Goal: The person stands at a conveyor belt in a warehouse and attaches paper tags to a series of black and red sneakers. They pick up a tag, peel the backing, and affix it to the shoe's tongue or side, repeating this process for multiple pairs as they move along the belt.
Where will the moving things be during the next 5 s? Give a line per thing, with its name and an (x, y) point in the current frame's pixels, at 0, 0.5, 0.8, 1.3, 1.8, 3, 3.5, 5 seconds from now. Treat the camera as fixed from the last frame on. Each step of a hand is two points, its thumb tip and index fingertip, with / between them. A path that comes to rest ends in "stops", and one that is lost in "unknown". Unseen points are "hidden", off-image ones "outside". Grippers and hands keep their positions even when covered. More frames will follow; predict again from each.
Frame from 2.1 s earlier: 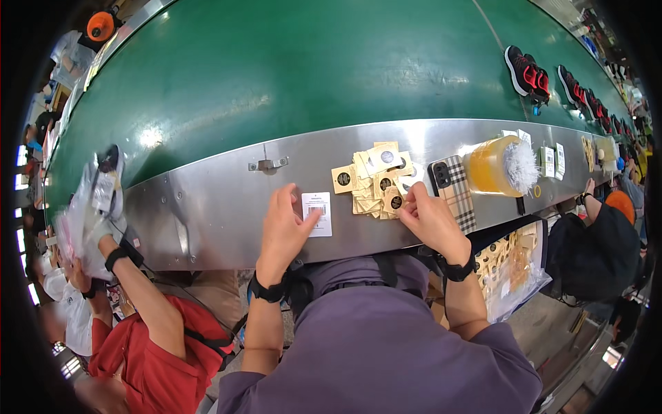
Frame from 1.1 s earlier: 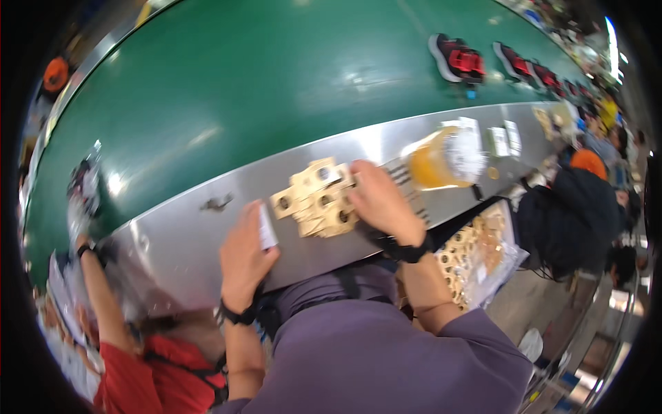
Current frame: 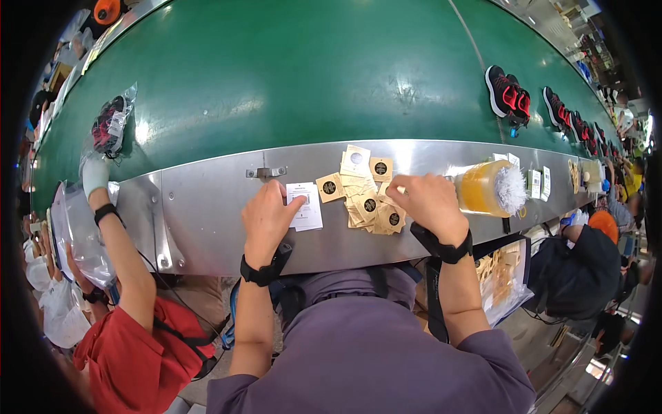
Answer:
white and green barcode tag: (303, 204) (293, 199) (378, 239) (466, 225) (504, 203) (461, 177) (448, 175) (538, 25)
brown paper tag with black logo: (381, 169) (390, 174) (382, 220) (482, 208) hidden (476, 158) (442, 170) (556, 19)
left hand: (300, 198)/(280, 199) (285, 193)/(297, 197) (368, 237)/(362, 229) (462, 224)/(467, 201) (496, 206)/(503, 199) (454, 176)/(450, 146) (443, 179)/(435, 157) (517, 24)/(488, 14)
right hand: (395, 192)/(399, 191) (396, 171)/(404, 164) (403, 228)/(399, 219) (535, 192)/(535, 183) (557, 198)/(552, 193) (504, 196)/(502, 183) (468, 180)/(477, 182) unknown

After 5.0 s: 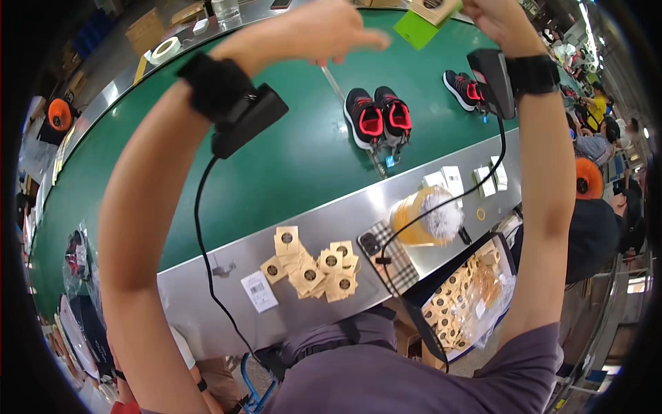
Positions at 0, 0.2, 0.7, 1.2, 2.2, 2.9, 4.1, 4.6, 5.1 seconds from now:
white and green barcode tag: (417, 28) (424, 52) (408, 117) (400, 113) (381, 105) hidden (297, 135) stops
brown paper tag with black logo: (434, 7) (437, 52) hidden hidden hidden hidden (345, 105) stops
left hand: (384, 45)/(353, 50) (368, 82)/(356, 82) (390, 105)/(392, 106) (379, 110)/(382, 111) (372, 93)/(373, 95) (369, 94)/(369, 86) (346, 93)/(340, 76) (59, 258)/(82, 201) (248, 276)/(242, 282)
right hand: outside (448, 44)/(442, 42) (407, 104)/(401, 101) (398, 106)/(396, 106) (394, 82)/(384, 87) (378, 91)/(375, 86) (360, 74)/(360, 70) unknown

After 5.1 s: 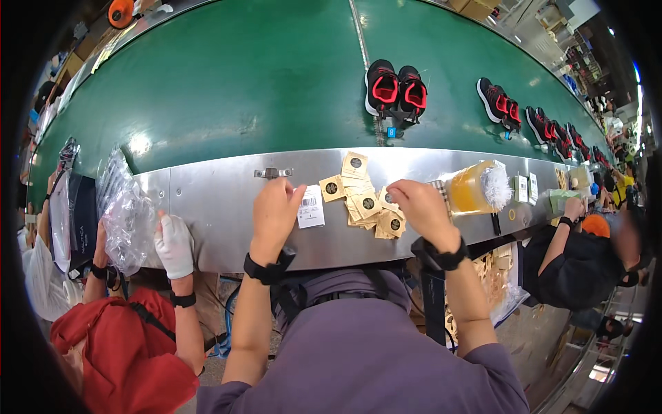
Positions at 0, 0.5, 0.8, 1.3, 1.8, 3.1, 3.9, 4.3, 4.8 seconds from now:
white and green barcode tag: (309, 206) (308, 205) (314, 211) (351, 218) (339, 207) (359, 210) (360, 219) (365, 217) (373, 203)
brown paper tag with black logo: (389, 198) (378, 204) (384, 205) (357, 201) (343, 187) hidden hidden hidden hidden
left hand: (305, 188)/(292, 194) (302, 196)/(293, 203) (308, 202)/(306, 203) (343, 212)/(340, 209) (330, 198)/(326, 188) (345, 202)/(340, 194) (350, 211)/(348, 207) (356, 208)/(354, 201) (360, 195)/(357, 185)
right hand: (394, 193)/(393, 188) (382, 202)/(391, 202) (399, 200)/(393, 197) (366, 199)/(364, 193) (365, 220)/(359, 194) (523, 195)/(526, 189) (571, 218)/(571, 214) (475, 205)/(472, 195) (393, 199)/(397, 167)

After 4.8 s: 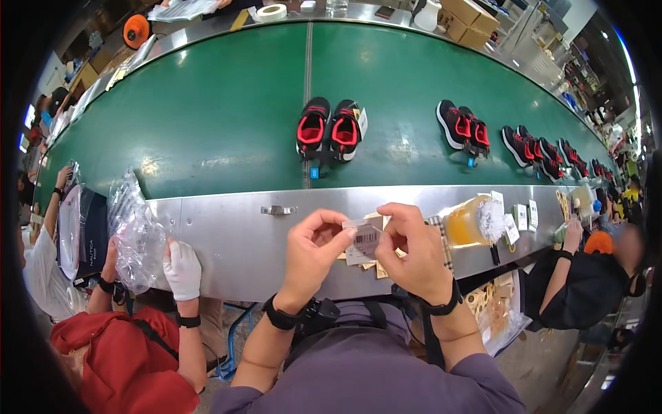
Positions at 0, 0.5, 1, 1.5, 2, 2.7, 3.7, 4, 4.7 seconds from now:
white and green barcode tag: (363, 240) (368, 241) (344, 222) (442, 167) (531, 112) (458, 166) (391, 142) (393, 138) (379, 125)
brown paper tag with black logo: hidden hidden (363, 225) (470, 160) (548, 104) (455, 153) hidden hidden hidden
pair of black and red sneakers: (462, 126) (462, 126) (462, 126) (456, 125) (452, 124) (379, 124) (362, 135) (363, 131) (320, 127)
left hand: (352, 233)/(349, 224) (363, 239)/(360, 229) (362, 250)/(368, 241) (435, 185)/(429, 177) (447, 146)/(443, 133) (385, 163)/(386, 152) (377, 126)/(379, 125) (377, 121)/(378, 120) (371, 103)/(373, 104)
right hand: (381, 237)/(383, 208) (381, 239)/(381, 210) (382, 241)/(374, 227) (447, 129)/(440, 125) (563, 68)/(551, 57) (437, 134)/(427, 139) (394, 129)/(390, 130) (387, 125)/(386, 123) (388, 105)/(384, 104)

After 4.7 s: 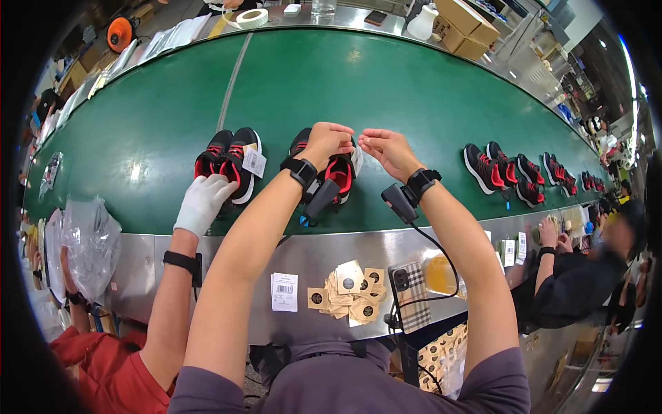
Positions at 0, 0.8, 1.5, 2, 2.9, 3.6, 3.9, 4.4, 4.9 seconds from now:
white and green barcode tag: (357, 159) (340, 166) (330, 166) (308, 174) stops
white and green barcode tag: (284, 292) (284, 292) (284, 292) (284, 292) (290, 291) (310, 303) (335, 303) (327, 303) (329, 303)
brown paper tag with black logo: hidden hidden hidden hidden (354, 280) (362, 291) (336, 280) (327, 280) (327, 281)
left hand: (349, 132)/(351, 132) (346, 144)/(340, 133) (329, 146)/(330, 134) (318, 151)/(316, 134) (295, 286)/(272, 283) (304, 295)/(305, 296) (324, 297)/(321, 288) (316, 292)/(316, 280) (317, 293)/(317, 281)
right hand: (368, 135)/(364, 132) (351, 139)/(352, 132) (338, 140)/(343, 132) (340, 143)/(338, 139) (355, 287)/(358, 270) (373, 288)/(377, 285) (351, 298)/(351, 294) (512, 282)/(512, 277) (499, 287)/(503, 281)

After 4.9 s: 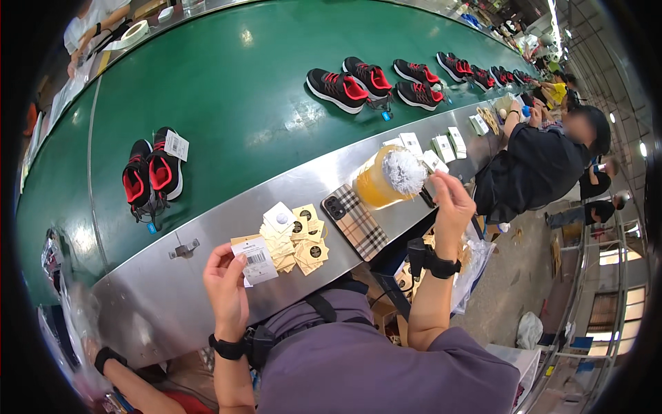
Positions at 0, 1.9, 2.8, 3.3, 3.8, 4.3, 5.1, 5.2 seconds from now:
white and green barcode tag: (254, 261) (297, 228) (242, 103) (415, 49) (448, 143) (241, 133) hidden hidden
brown paper tag with black logo: (245, 240) hidden (312, 85) (431, 59) (469, 128) (264, 107) hidden hidden
pair of black and red sneakers: (349, 85) (349, 85) (349, 85) (304, 91) (300, 94) (238, 128) (214, 159) (213, 158)
left hand: (240, 256)/(237, 245) (290, 213)/(288, 206) (313, 146)/(317, 132) (326, 87)/(309, 98) (321, 112)/(334, 94) (265, 154)/(256, 145) (224, 128)/(227, 124) (222, 126)/(224, 122)
right hand: (435, 181)/(437, 173) (314, 214)/(311, 176) (346, 101)/(337, 95) (437, 37)/(431, 34) (489, 94)/(482, 89) (234, 75)/(211, 71) (239, 121)/(238, 122) (236, 123)/(235, 124)

